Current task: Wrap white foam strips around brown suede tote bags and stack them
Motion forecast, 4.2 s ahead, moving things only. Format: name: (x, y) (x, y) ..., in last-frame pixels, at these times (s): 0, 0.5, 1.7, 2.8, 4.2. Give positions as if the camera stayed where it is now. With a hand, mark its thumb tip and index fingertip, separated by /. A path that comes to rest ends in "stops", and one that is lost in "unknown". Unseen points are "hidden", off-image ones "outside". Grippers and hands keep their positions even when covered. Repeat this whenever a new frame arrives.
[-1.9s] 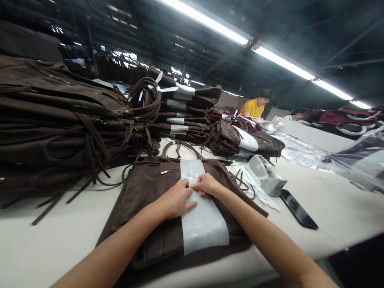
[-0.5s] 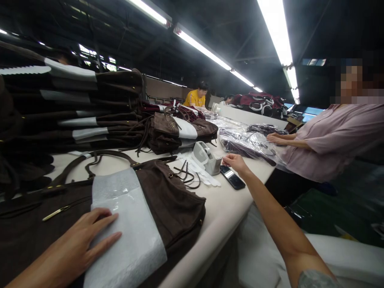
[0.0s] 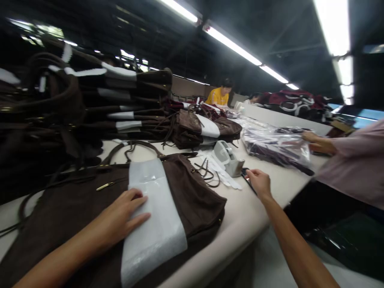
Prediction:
piece of clear tape: (245, 170) (165, 178) (159, 179) (149, 181) (149, 181)
left hand: (148, 211)/(148, 201) (148, 216)/(146, 211) (147, 215)/(145, 212) (145, 218)/(149, 203) (141, 213)/(147, 199)
right hand: (245, 169)/(245, 173) (160, 172)/(164, 177) (154, 182)/(161, 185) (144, 198)/(145, 182) (246, 161)/(245, 166)

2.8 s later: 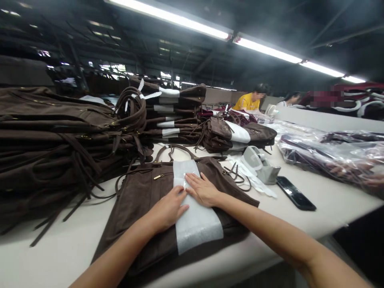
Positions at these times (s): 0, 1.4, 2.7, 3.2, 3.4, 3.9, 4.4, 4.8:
piece of clear tape: hidden (282, 169) (181, 179) (180, 183) (179, 183) (186, 186) (181, 185) hidden
right hand: (187, 189)/(186, 177) (284, 169)/(283, 174) (180, 174)/(181, 176) (175, 178)/(178, 177) (175, 179)/(182, 180) (186, 187)/(193, 190) (182, 188)/(178, 178) (178, 188)/(176, 180)

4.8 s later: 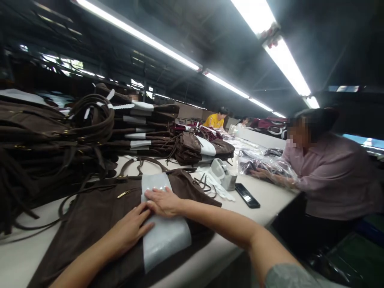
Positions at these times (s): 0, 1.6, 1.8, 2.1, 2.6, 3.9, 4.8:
brown suede tote bag with white foam band: (141, 226) (140, 154) (138, 190) (140, 240) (134, 257) (135, 243) (132, 255)
left hand: (151, 222)/(154, 211) (149, 158)/(132, 155) (133, 219)/(125, 208) (131, 285)/(135, 276) (96, 285)/outside (95, 214)/(90, 201) unknown
right hand: (145, 204)/(142, 196) outside unknown

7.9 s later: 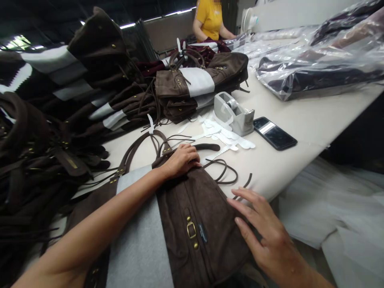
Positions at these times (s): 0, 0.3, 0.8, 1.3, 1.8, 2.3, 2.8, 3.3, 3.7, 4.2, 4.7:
brown suede tote bag with white foam band: (153, 232) (144, 247) (109, 267) outside outside outside outside outside outside outside outside
left hand: (203, 165)/(199, 164) (201, 165)/(199, 164) outside/(12, 253) outside outside outside outside outside outside outside outside
right hand: (242, 221)/(230, 202) (199, 215)/(194, 182) unknown

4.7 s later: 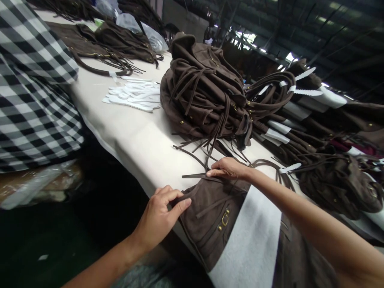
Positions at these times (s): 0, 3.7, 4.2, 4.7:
brown suede tote bag with white foam band: (255, 236) hidden (383, 208) outside
left hand: (189, 199)/(185, 207) outside unknown

